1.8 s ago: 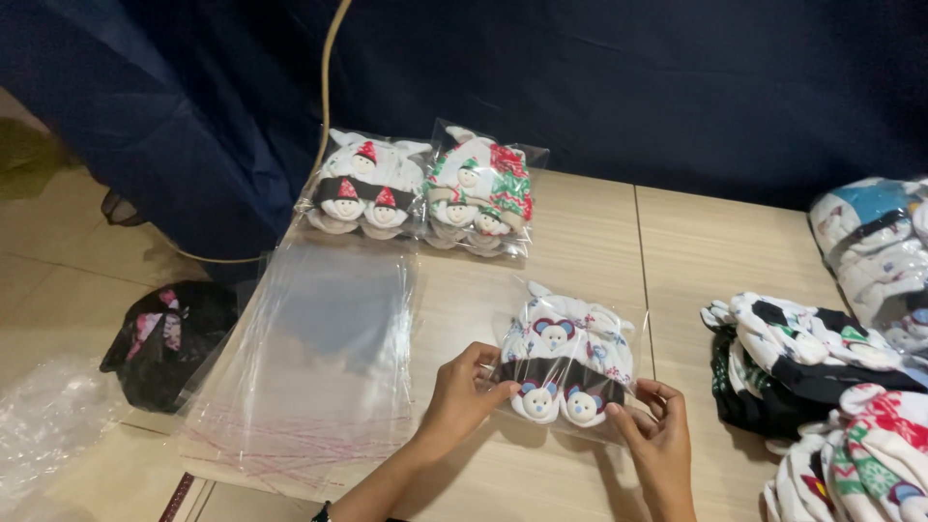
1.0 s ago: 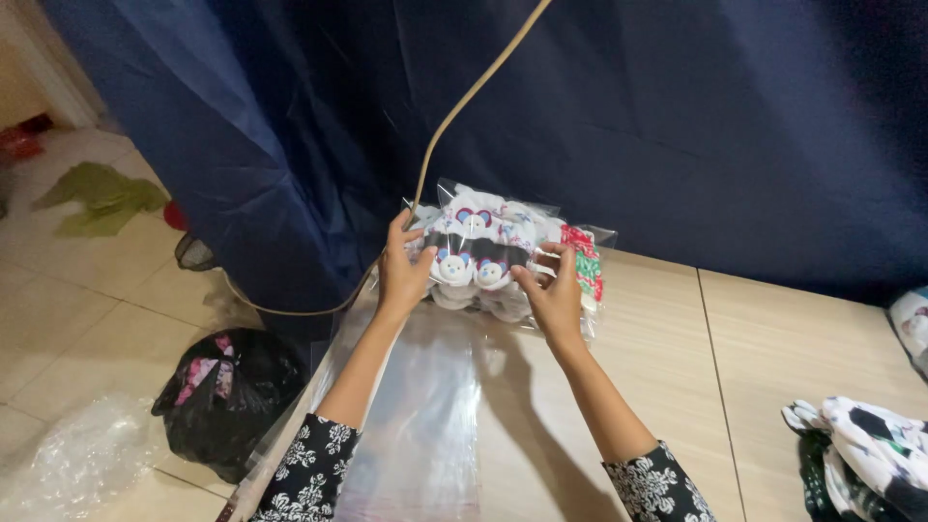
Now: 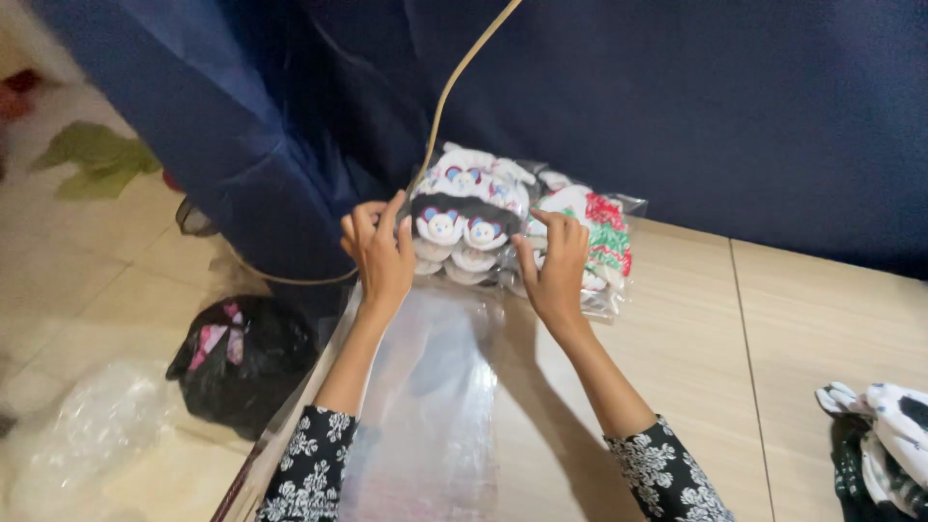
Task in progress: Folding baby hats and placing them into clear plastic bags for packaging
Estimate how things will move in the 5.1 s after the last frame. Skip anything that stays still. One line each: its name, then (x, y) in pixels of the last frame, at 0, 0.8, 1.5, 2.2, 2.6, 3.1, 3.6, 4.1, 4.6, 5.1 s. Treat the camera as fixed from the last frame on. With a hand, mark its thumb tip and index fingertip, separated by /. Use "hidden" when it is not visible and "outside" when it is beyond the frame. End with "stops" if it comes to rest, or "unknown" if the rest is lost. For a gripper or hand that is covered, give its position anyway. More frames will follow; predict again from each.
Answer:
clear plastic bag: hidden (397, 386) (587, 422) (590, 413) (579, 405) stops
white baby hat with black brim and green elf: (893, 428) (893, 428) (893, 428) (893, 428) (893, 428) (926, 429) (824, 402) (673, 440) (646, 430) (653, 431)
pair of white baby booties with green elf faces: (908, 419) (908, 419) (908, 419) (908, 419) (908, 419) outside (833, 403) (683, 446) (669, 432) (702, 447)
left hand: (410, 222)/(405, 196) (408, 305)/(359, 272) (614, 479)/(617, 415) (630, 483)/(632, 427) (785, 477)/(783, 457) (859, 459)/(876, 442) (802, 365)/(834, 383) (661, 396)/(671, 403) (675, 476)/(679, 460) (692, 496)/(693, 497)
right hand: (514, 236)/(528, 212) (444, 399)/(441, 388) (674, 417)/(650, 395) (730, 424)/(724, 395) (859, 500)/outside outside (899, 473)/(903, 440) (650, 498)/(673, 456) (690, 490)/(687, 455) (741, 463)/(740, 445)

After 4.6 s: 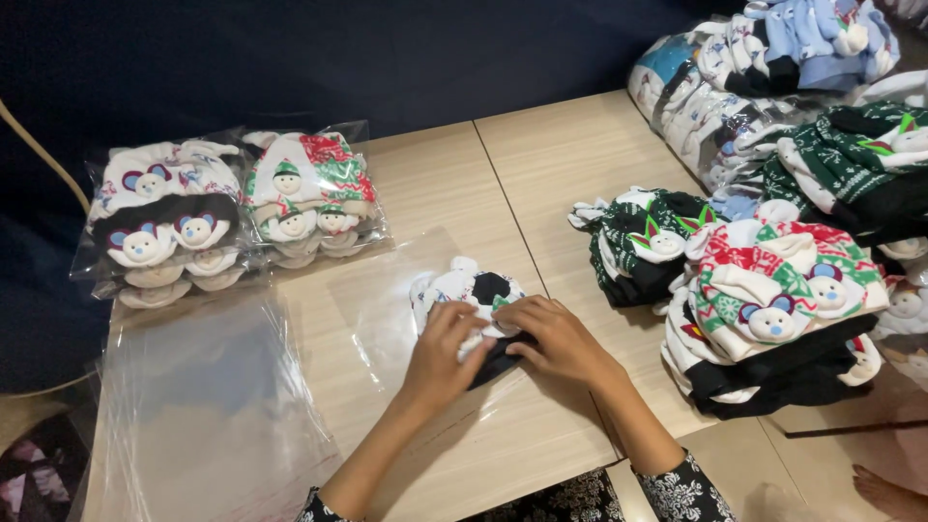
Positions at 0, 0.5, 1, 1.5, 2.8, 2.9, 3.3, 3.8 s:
pair of white baby booties with green elf faces: (483, 307) (514, 303) (564, 277) (509, 329) (510, 344) (513, 342) (497, 348) (520, 294)
left hand: (491, 341)/(488, 327) (509, 349)/(510, 349) (492, 347)/(512, 322) (479, 341)/(509, 317) (478, 363)/(483, 325) (479, 366)/(470, 320) (474, 378)/(453, 347) (478, 376)/(478, 372)
right hand: (508, 344)/(497, 319) (535, 301)/(532, 287) (576, 282)/(584, 275) (511, 363)/(501, 341) (531, 350)/(521, 336) (539, 351)/(525, 333) (478, 373)/(444, 340) (537, 306)/(533, 287)

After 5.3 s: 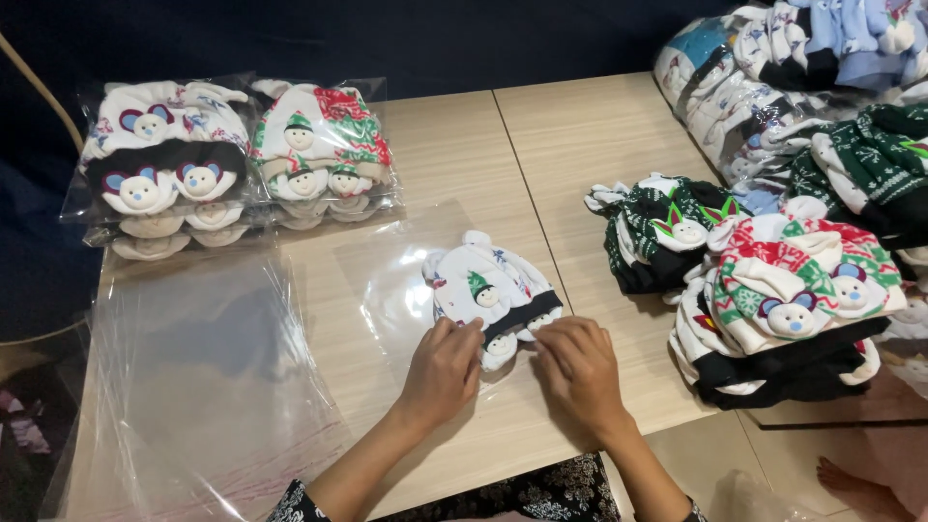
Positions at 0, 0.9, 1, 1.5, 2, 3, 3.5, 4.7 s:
left hand: (474, 354)/(482, 335) (507, 315)/(523, 298) (508, 311)/(520, 290) (515, 314)/(522, 297) (517, 336)/(528, 322) (472, 349)/(474, 319) (471, 360)/(474, 336) (456, 343)/(433, 303)
right hand: (536, 347)/(534, 335) (532, 333)/(530, 328) (535, 333)/(528, 326) (530, 328)/(539, 319) (540, 326)/(544, 324) (489, 357)/(494, 338) (489, 360)/(492, 357) (552, 302)/(553, 288)

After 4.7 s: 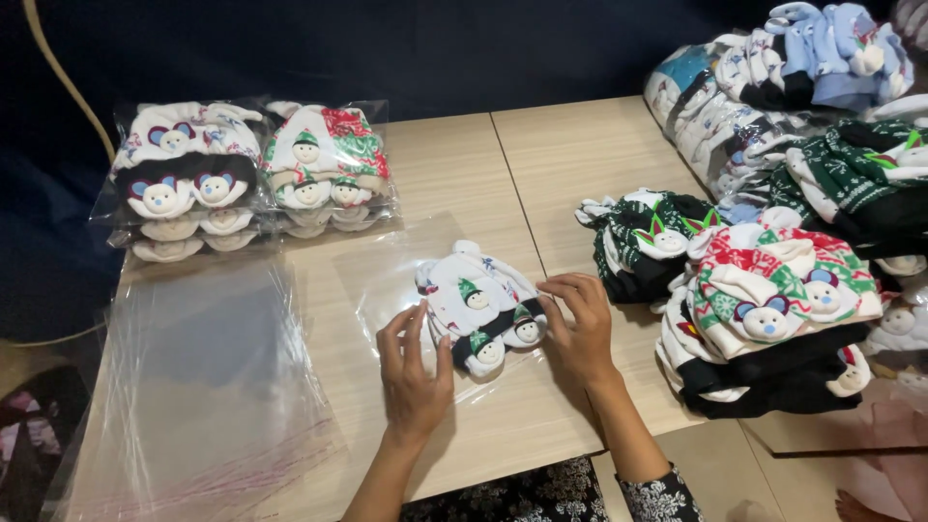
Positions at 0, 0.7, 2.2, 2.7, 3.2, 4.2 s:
white baby hat with black brim and green elf: (477, 300) (467, 294) (474, 304) (474, 296) (494, 299) (489, 385)
pair of white baby booties with green elf faces: (505, 342) (496, 338) (500, 352) (487, 329) hidden hidden
left hand: (447, 338)/(424, 298) (405, 331)/(325, 310) (474, 349)/(417, 294) (453, 308)/(438, 283) (441, 398)/(427, 387) (424, 398)/(426, 383)
right hand: (540, 300)/(540, 286) (557, 285)/(557, 276) (509, 310)/(526, 296) (483, 334)/(502, 301) (506, 313)/(527, 295) (524, 424)/(535, 384)

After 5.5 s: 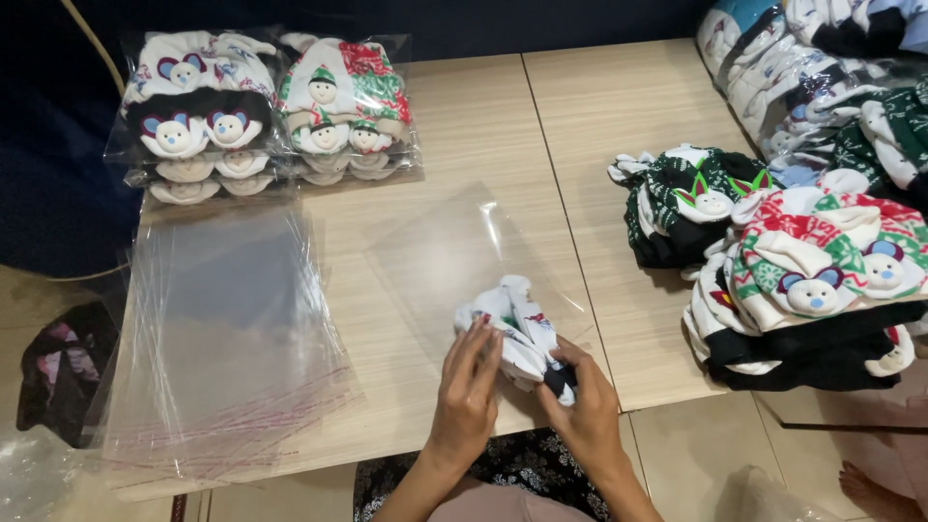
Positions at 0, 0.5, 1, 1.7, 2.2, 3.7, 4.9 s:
clear plastic bag: (476, 283) (491, 311) (482, 295) (470, 286) (471, 290) (481, 301) (473, 290)
white baby hat with black brim and green elf: (515, 334) (508, 323) (516, 321) (463, 287) (455, 268) (474, 273) (473, 268)
pair of white baby booties with green elf faces: hidden (542, 379) (532, 387) (489, 334) (481, 319) (479, 326) (478, 314)
left hand: (496, 368)/(504, 329) (525, 388)/(533, 351) (501, 400)/(520, 355) (511, 407)/(525, 357) (507, 402)/(519, 362) (418, 347)/(385, 310) (413, 347)/(374, 295)
right hand: (540, 387)/(555, 352) (525, 393)/(546, 335) (528, 382)/(531, 351) (473, 362)/(469, 306) (462, 340)/(460, 280) (555, 330)/(563, 309) (556, 325)/(561, 303)

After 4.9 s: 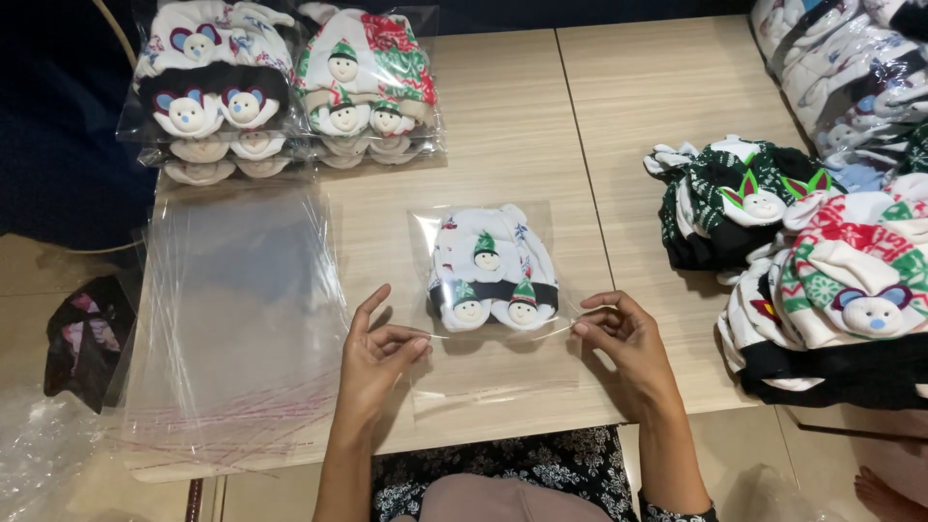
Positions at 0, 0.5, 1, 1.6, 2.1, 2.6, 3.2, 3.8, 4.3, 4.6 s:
clear plastic bag: (490, 287) (498, 272) (501, 273) (493, 280) (491, 287) (491, 285) (515, 272) (534, 136) (499, 114) (496, 107)
white baby hat with black brim and green elf: (490, 264) (495, 264) (501, 264) (496, 273) (494, 278) (494, 279) (514, 266) (534, 131) (499, 108) (494, 102)
pair of white baby booties with green elf faces: (494, 312) (501, 299) (507, 304) (502, 329) (501, 335) (502, 335) (516, 317) (535, 168) (504, 151) (498, 145)
left hand: (426, 345)/(387, 288) (423, 324)/(401, 282) (429, 320)/(433, 325) (415, 377)/(433, 362) (481, 353)/(475, 306) (448, 334)/(417, 316) (464, 316)/(452, 283) (519, 168)/(494, 146) (532, 188)/(490, 143) (527, 185)/(486, 139)
right hand: (576, 327)/(582, 303) (577, 316)/(589, 297) (590, 303)/(590, 312) (591, 340)/(585, 335) (537, 331)/(539, 305) (553, 315)/(572, 302) (565, 299)/(571, 291) (576, 154)/(592, 147) (544, 135)/(556, 129) (539, 127)/(559, 120)

